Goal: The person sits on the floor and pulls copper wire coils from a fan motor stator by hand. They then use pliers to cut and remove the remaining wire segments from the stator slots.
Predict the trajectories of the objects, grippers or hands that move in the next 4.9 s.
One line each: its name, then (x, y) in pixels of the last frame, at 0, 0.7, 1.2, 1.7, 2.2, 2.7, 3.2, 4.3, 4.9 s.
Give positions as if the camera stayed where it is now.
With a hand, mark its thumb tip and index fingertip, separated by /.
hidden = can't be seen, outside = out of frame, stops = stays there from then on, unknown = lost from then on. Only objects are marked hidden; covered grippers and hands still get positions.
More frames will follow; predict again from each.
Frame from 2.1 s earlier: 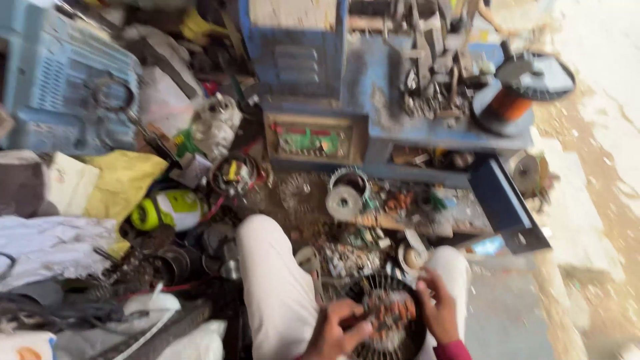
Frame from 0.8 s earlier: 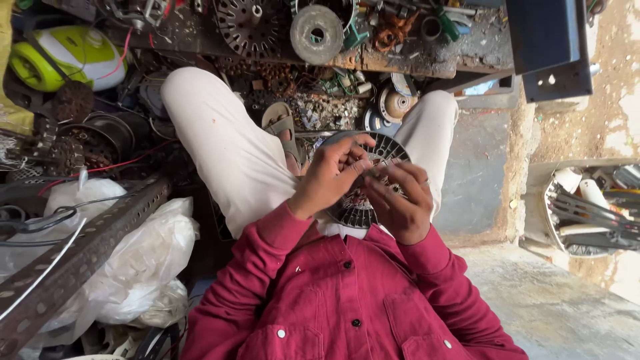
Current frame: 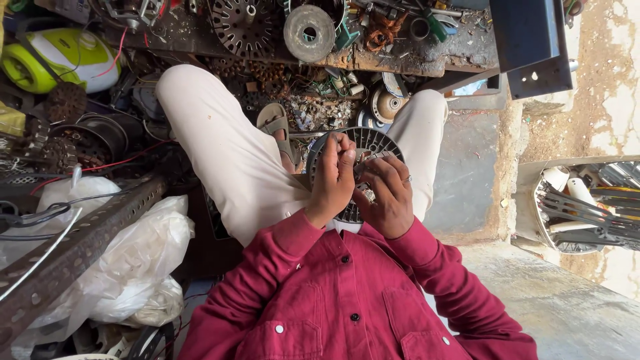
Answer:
left hand: (352, 149)/(348, 151) (354, 151)/(352, 149) (350, 108)/(359, 100) outside (367, 66)/(364, 77) (368, 153)/(369, 145) (365, 151)/(368, 144) (382, 89)/(376, 87) (413, 54)/(415, 47)
right hand: (355, 188)/(360, 174) (335, 202)/(378, 162) (336, 194)/(377, 161) (340, 196)/(381, 159) (365, 190)/(386, 156) (345, 192)/(373, 165) (333, 191)/(368, 171) (334, 194)/(378, 168) (348, 191)/(396, 156)

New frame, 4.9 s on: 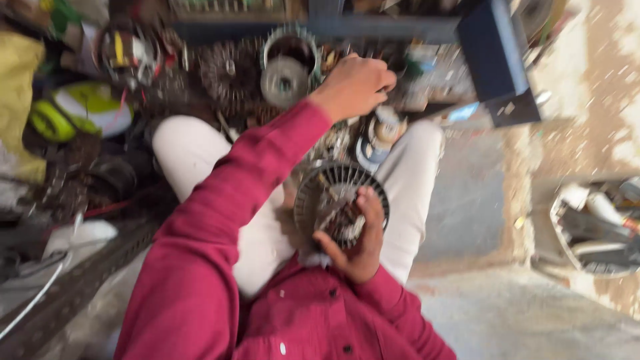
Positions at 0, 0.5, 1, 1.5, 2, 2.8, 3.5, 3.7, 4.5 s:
fan motor stator with copper coils: (340, 213) (345, 208) (346, 209) (345, 216) (333, 223) (339, 221) (336, 217) (335, 218) (330, 199)
left hand: (382, 96)/(383, 89) (333, 196)/(339, 192) (334, 198)/(333, 185) (336, 203)/(339, 194) (340, 237)/(355, 202) (340, 235)/(349, 204) (349, 221)/(348, 195) (339, 221)/(345, 199) (302, 206)/(311, 192)
right hand: (320, 233)/(362, 200) (343, 227)/(352, 213) (350, 224)/(355, 216) (344, 229)/(351, 223) (339, 236)/(343, 228) (359, 231)/(361, 227) (354, 71)/(356, 62) (363, 74)/(366, 58) (325, 220)/(323, 205)

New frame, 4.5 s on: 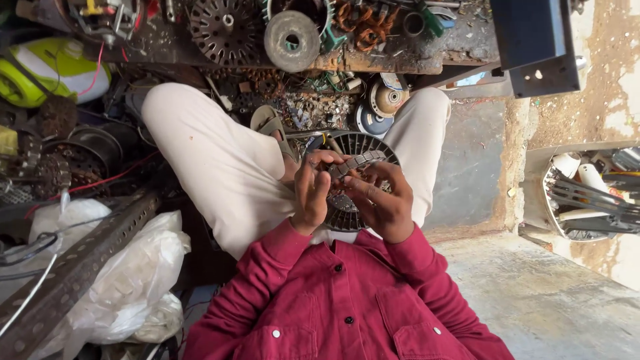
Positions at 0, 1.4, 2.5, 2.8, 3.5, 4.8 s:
fan motor stator with copper coils: (354, 168) (352, 169) (349, 183) (349, 184) (348, 176) (359, 173)
left hand: (325, 176)/(332, 161) (340, 188)/(340, 156) (364, 202)/(353, 165) (353, 197)/(356, 164) (343, 187)/(350, 157) (329, 177)/(347, 161)
right hand: (348, 191)/(348, 174) (347, 196)/(353, 183) (347, 208)/(355, 202) (368, 200)/(364, 191) (338, 249)/(326, 244) (354, 206)/(357, 188)

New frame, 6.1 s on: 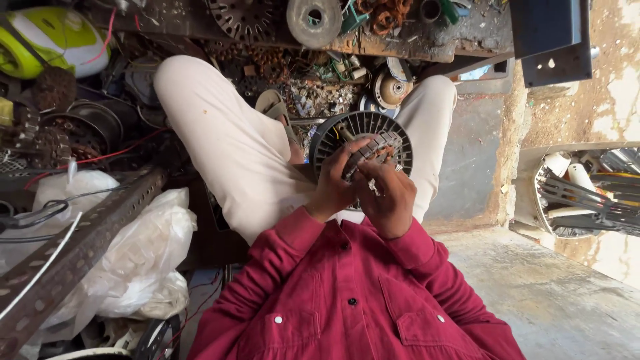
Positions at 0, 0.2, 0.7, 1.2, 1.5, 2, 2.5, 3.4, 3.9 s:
left hand: (370, 166)/(366, 137) (369, 170)/(368, 142) (367, 163)/(365, 138) (367, 166)/(364, 135) (361, 170)/(364, 137) (365, 172)/(364, 139) (360, 171)/(365, 139) (366, 171)/(362, 141) (358, 156)/(358, 138)
right hand: (358, 175)/(363, 166) (362, 174)/(362, 165) (363, 177)/(361, 171) (365, 178)/(361, 171) (372, 182)/(366, 174) (375, 188)/(369, 184) (368, 181)/(367, 171) (411, 39)/(413, 28) (400, 62)/(404, 62)

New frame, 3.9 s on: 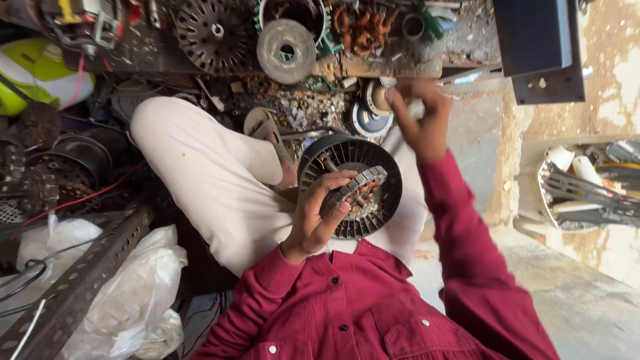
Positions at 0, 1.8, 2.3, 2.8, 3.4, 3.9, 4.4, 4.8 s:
fan motor stator with copper coils: (354, 192) (354, 199) (365, 197) (370, 199) (365, 209) (358, 203) (359, 199) (357, 198)
yellow-handled cutting pliers: hidden hidden hidden hidden outside (454, 169) (442, 224) (420, 251)
left hand: (345, 203)/(346, 182) (362, 248)/(356, 216) (350, 183)/(356, 179) (405, 44)/(420, 36) (367, 233)/(385, 166) (378, 224)/(372, 157) (370, 215)/(371, 168) (363, 209)/(370, 166)
right hand: (389, 95)/(394, 94) (413, 169)/(420, 155) unknown

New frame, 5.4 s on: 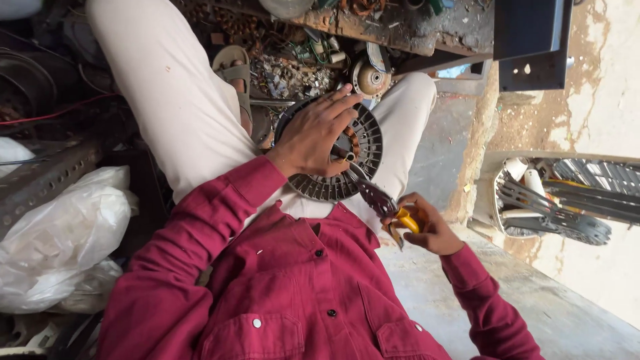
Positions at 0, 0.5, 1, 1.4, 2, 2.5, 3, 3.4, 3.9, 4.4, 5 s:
yellow-handled cutting pliers: (382, 203) (379, 208) (367, 210) (366, 212) (370, 204) (378, 219) (380, 201) (383, 194) (372, 197) (370, 214) (357, 214)
left hand: (348, 162)/(351, 117) (352, 168)/(371, 116) (363, 170)/(373, 125) (361, 167)/(374, 128) (362, 160)/(373, 136) (366, 167)/(360, 106) (354, 171)/(360, 108) (351, 171)/(353, 114) (352, 174)/(356, 115) (352, 185)/(360, 125) (353, 201)/(360, 139)
right hand: (408, 242)/(399, 209) (393, 239)/(376, 216) (359, 226)/(361, 228) (361, 230)/(364, 230) (359, 219)/(366, 224) (380, 242)/(379, 240) (382, 227)/(387, 215) (390, 214)/(395, 210) (375, 209)/(383, 200) (372, 239)/(368, 231) (352, 231)/(359, 233)

